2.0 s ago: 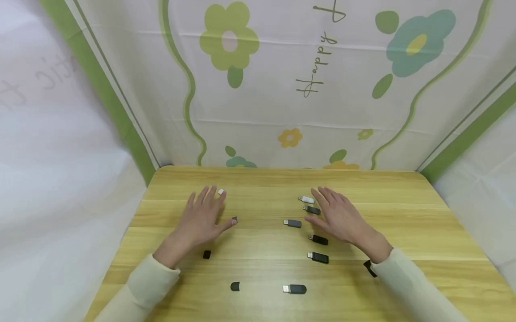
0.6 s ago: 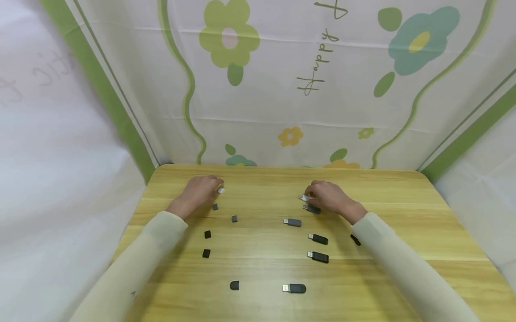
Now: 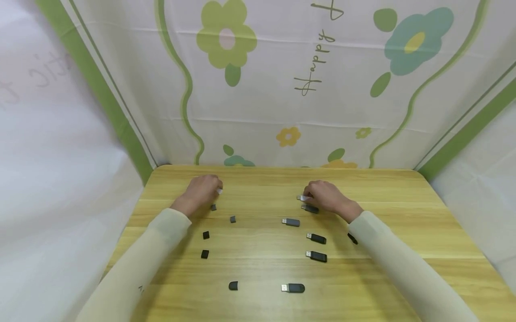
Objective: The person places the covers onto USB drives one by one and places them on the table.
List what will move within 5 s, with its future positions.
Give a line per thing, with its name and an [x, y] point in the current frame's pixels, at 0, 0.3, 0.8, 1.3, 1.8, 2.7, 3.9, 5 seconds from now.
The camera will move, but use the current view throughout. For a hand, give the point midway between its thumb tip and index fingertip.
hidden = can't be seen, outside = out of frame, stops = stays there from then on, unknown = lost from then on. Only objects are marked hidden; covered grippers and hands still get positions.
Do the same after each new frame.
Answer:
white USB cap: [220, 191] [220, 191] [221, 191] [227, 191] [234, 191] [248, 191] [255, 192] [257, 191]
white USB drive: [305, 199] [304, 199] [303, 198] [299, 197] [290, 195] [269, 193] [262, 192] [261, 192]
left hand: [217, 193] [216, 193] [215, 194] [222, 194] [230, 195] [243, 195] [251, 195] [254, 195]
right hand: [306, 201] [306, 201] [305, 202] [300, 201] [292, 198] [270, 196] [263, 195] [262, 194]

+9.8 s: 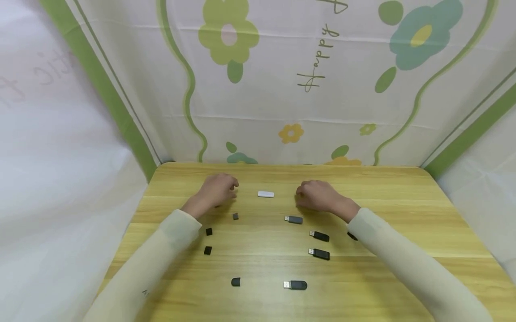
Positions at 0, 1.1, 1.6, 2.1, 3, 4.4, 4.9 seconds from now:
gray USB cap: hidden [217, 204] [217, 204] [218, 204] [220, 201] [237, 199] [243, 200]
gray USB drive: hidden [313, 206] [313, 205] [312, 206] [312, 206] [296, 202] [287, 203]
left hand: [236, 192] [214, 207] [216, 209] [216, 209] [218, 205] [236, 204] [243, 205]
right hand: [298, 202] [314, 211] [314, 210] [313, 210] [313, 209] [296, 206] [288, 207]

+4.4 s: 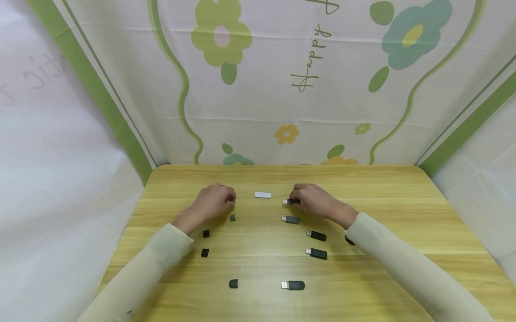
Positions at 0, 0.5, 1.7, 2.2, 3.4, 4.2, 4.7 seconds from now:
gray USB cap: [233, 200] [239, 201] [255, 204] [257, 205] stops
gray USB drive: [292, 202] [284, 203] [269, 203] stops
left hand: [232, 205] [239, 206] [257, 206] stops
right hand: [293, 206] [284, 207] [267, 208] stops

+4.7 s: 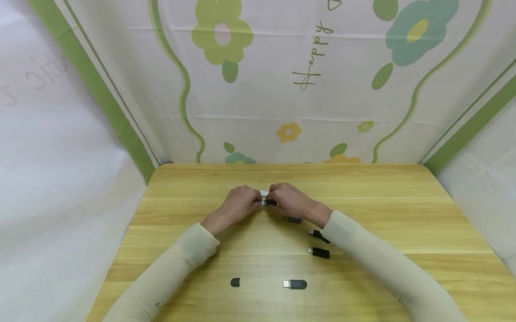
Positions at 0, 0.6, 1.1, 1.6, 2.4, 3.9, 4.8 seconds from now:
left hand: [261, 206] [260, 206] [260, 205] [262, 204] [257, 203] [252, 209] [235, 213]
right hand: [267, 208] [266, 207] [265, 206] [267, 206] [264, 205] [270, 210] [290, 221]

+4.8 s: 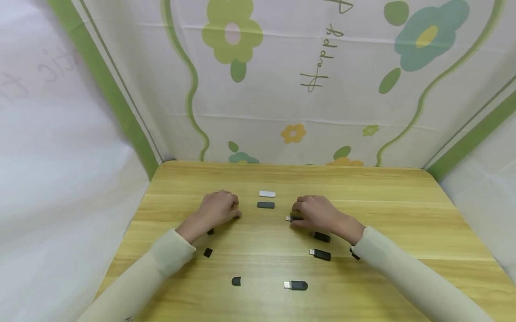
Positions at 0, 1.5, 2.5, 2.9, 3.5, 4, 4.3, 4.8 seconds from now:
gray USB cap: hidden [238, 217] [238, 216] [241, 216] [251, 216] [255, 217] [258, 217] [260, 217]
gray USB drive: [295, 218] [295, 220] [294, 221] [292, 220] [285, 219] [276, 217] [272, 217] [271, 217]
left hand: [238, 212] [237, 220] [238, 220] [240, 220] [251, 221] [255, 219] stops
right hand: [292, 222] [297, 224] [295, 225] [294, 224] [287, 223] [278, 222] [274, 223] [272, 222]

